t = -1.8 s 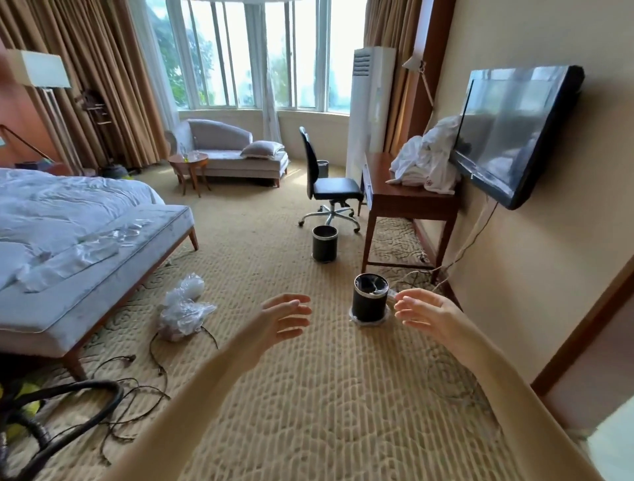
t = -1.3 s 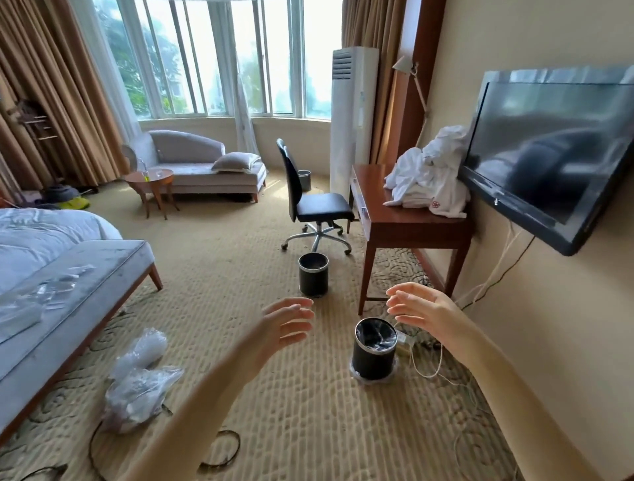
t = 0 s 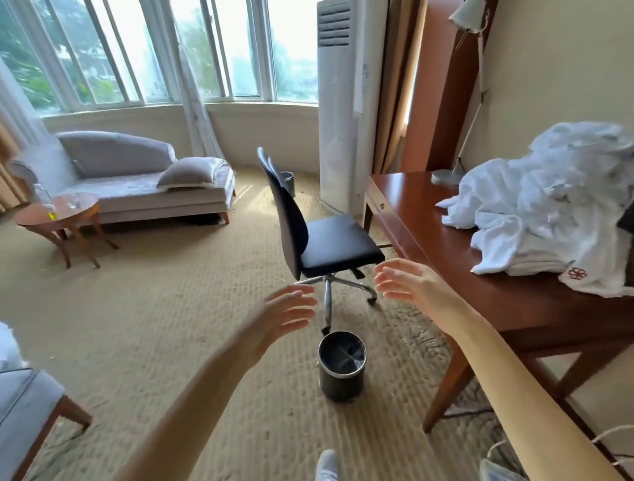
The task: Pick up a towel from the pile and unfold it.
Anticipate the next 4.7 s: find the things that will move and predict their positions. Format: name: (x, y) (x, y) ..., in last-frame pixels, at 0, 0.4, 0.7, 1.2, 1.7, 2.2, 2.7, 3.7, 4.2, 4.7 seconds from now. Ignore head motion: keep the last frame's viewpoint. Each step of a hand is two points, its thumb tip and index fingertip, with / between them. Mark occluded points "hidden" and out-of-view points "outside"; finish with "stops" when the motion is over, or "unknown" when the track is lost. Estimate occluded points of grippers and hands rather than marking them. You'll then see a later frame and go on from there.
pile of crumpled white towels: (550, 198) (550, 198) (550, 198) (550, 198) (550, 198) (550, 198) (550, 198) (550, 198) (550, 198) (537, 200)
left hand: (303, 295)/(316, 292) (307, 193)/(315, 196) (327, 172)/(332, 171) (365, 146)/(370, 145) (401, 141)/(406, 145) (455, 142)/(460, 143) (487, 159)/(492, 156) (452, 184)/(467, 171) (507, 141)/(524, 138) (530, 148)/(541, 160)
right hand: (382, 272)/(373, 274) (354, 187)/(349, 188) (361, 167)/(356, 170) (380, 153)/(378, 155) (419, 149)/(416, 150) (479, 147)/(474, 147) (500, 169)/(500, 169) (464, 192)/(475, 186) (522, 161)/(543, 156) (562, 181)/(564, 185)

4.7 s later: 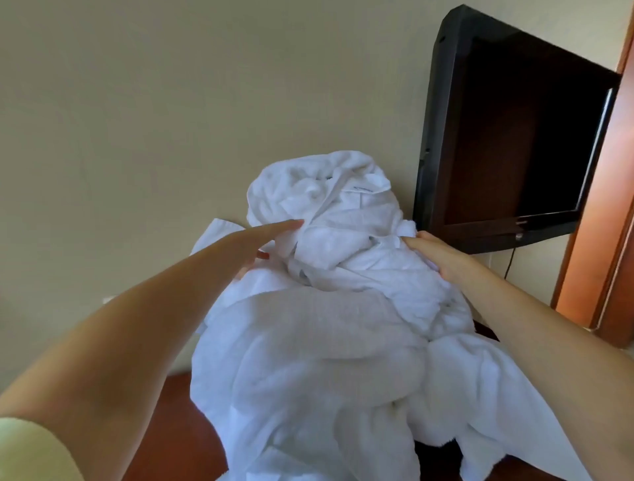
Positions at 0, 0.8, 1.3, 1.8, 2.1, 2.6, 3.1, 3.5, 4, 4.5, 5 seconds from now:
pile of crumpled white towels: (327, 303) (163, 445) outside outside outside outside outside outside outside outside outside
left hand: (310, 217)/(292, 238) outside unknown
right hand: (392, 243)/(399, 248) outside/(31, 401) unknown

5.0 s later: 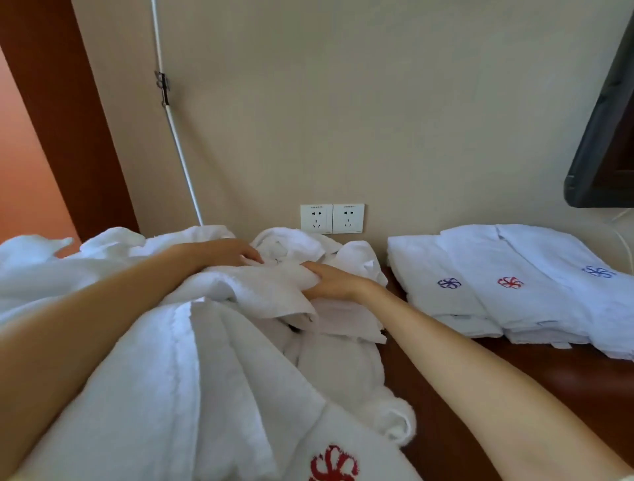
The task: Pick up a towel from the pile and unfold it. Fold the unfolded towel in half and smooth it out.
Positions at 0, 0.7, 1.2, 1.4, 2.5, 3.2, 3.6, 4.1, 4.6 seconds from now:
pile of crumpled white towels: (218, 352) (452, 454) stops
white hand towel with red flower logo: hidden (301, 296) (274, 299) (362, 270) (611, 334) (602, 329) (600, 352) (560, 347) (604, 307)
left hand: (254, 270)/(256, 274) (306, 266)/(311, 257) (315, 309)/(275, 278) (328, 301)/(314, 242) (608, 224)/(587, 199) (619, 311)/(576, 321) outside/(603, 291) (610, 218)/(593, 225) outside
right hand: (296, 297)/(293, 271) (325, 320)/(324, 291) (300, 314)/(307, 328) (409, 241)/(404, 261) outside/(618, 237) outside outside outside outside

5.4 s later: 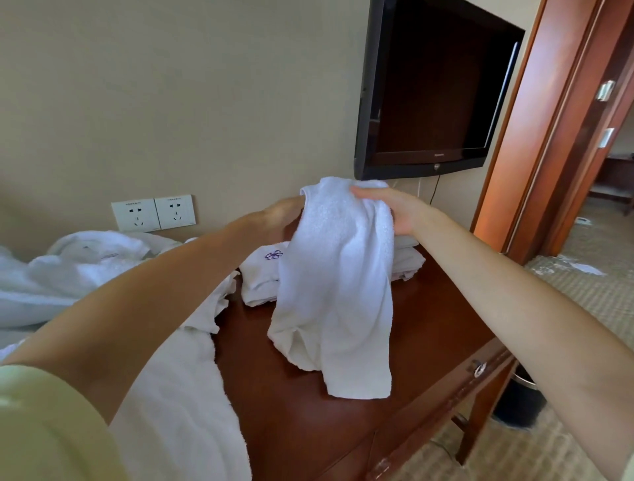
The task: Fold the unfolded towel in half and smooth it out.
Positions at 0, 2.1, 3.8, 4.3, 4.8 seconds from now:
white hand towel with red flower logo: (337, 288) (366, 231) (351, 337) (366, 220) (351, 319)
left hand: (324, 200)/(332, 215) (280, 138)/(284, 127) (264, 306)/(266, 293) unknown
right hand: (348, 190)/(343, 196) (478, 136)/(483, 126) (476, 319)/(468, 315) (581, 92)/(589, 91) (443, 224)/(445, 223)

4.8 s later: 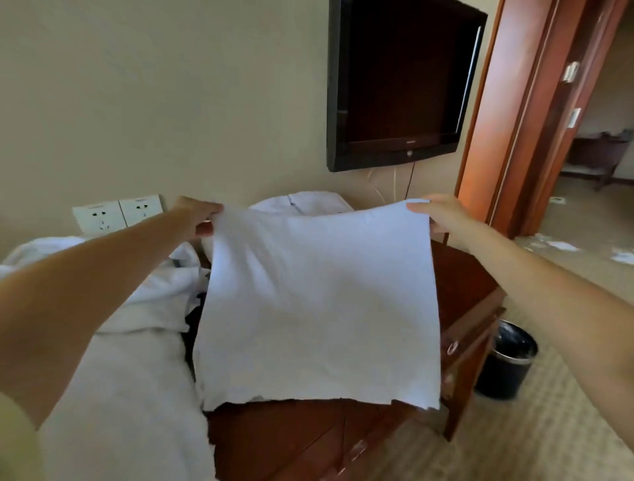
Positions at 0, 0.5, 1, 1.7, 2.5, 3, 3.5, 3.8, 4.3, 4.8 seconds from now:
white hand towel with red flower logo: (322, 307) (337, 318) (335, 328) (353, 321) (354, 324) (357, 315) (356, 319) (353, 316) (344, 315) (337, 324)
left hand: (232, 206)/(221, 212) (343, 220)/(343, 225) (303, 325)/(280, 319) (321, 240)/(319, 227) (368, 285)/(375, 259) (417, 320)/(387, 291) (392, 301)/(380, 293) (388, 310)/(376, 297) (362, 290)/(359, 291) (349, 324)/(341, 325)
right hand: (407, 208)/(409, 207) (378, 223)/(373, 219) (376, 246)/(369, 231) (358, 221)/(356, 221) (389, 278)/(406, 278) (390, 299)/(398, 297) (387, 258)/(391, 274) (385, 271)/(385, 275) (372, 232)/(372, 228) (311, 257)/(315, 250)

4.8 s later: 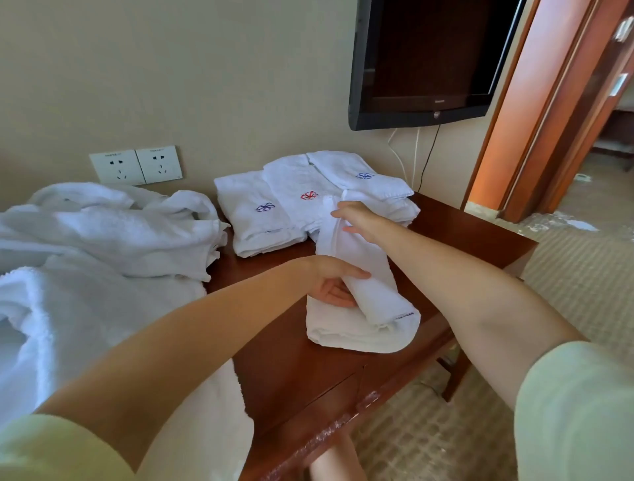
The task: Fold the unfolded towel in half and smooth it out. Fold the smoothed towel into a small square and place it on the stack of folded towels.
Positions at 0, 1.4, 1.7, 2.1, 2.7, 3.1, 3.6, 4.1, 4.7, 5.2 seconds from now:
white hand towel with red flower logo: (357, 283) (351, 285) (354, 251) (343, 204) (287, 309) (284, 267) (321, 208) (324, 199) (318, 146) (310, 178)
left hand: (372, 281)/(361, 284) (347, 238)/(332, 238) (346, 203)/(337, 203) (317, 214)/(323, 206) (288, 287)/(281, 295) (256, 257)/(291, 226) (298, 127)/(283, 76) (304, 134)/(312, 145) (279, 76)/(296, 79) (293, 173)/(288, 175)
right hand: (333, 215)/(336, 210) (367, 226)/(369, 226) (373, 179)/(374, 176) (369, 205)/(348, 179) (337, 243)/(340, 283) (320, 238)/(325, 203) (315, 159)/(309, 162) (326, 152)/(320, 160) (337, 163)/(328, 165) (324, 179)/(318, 190)

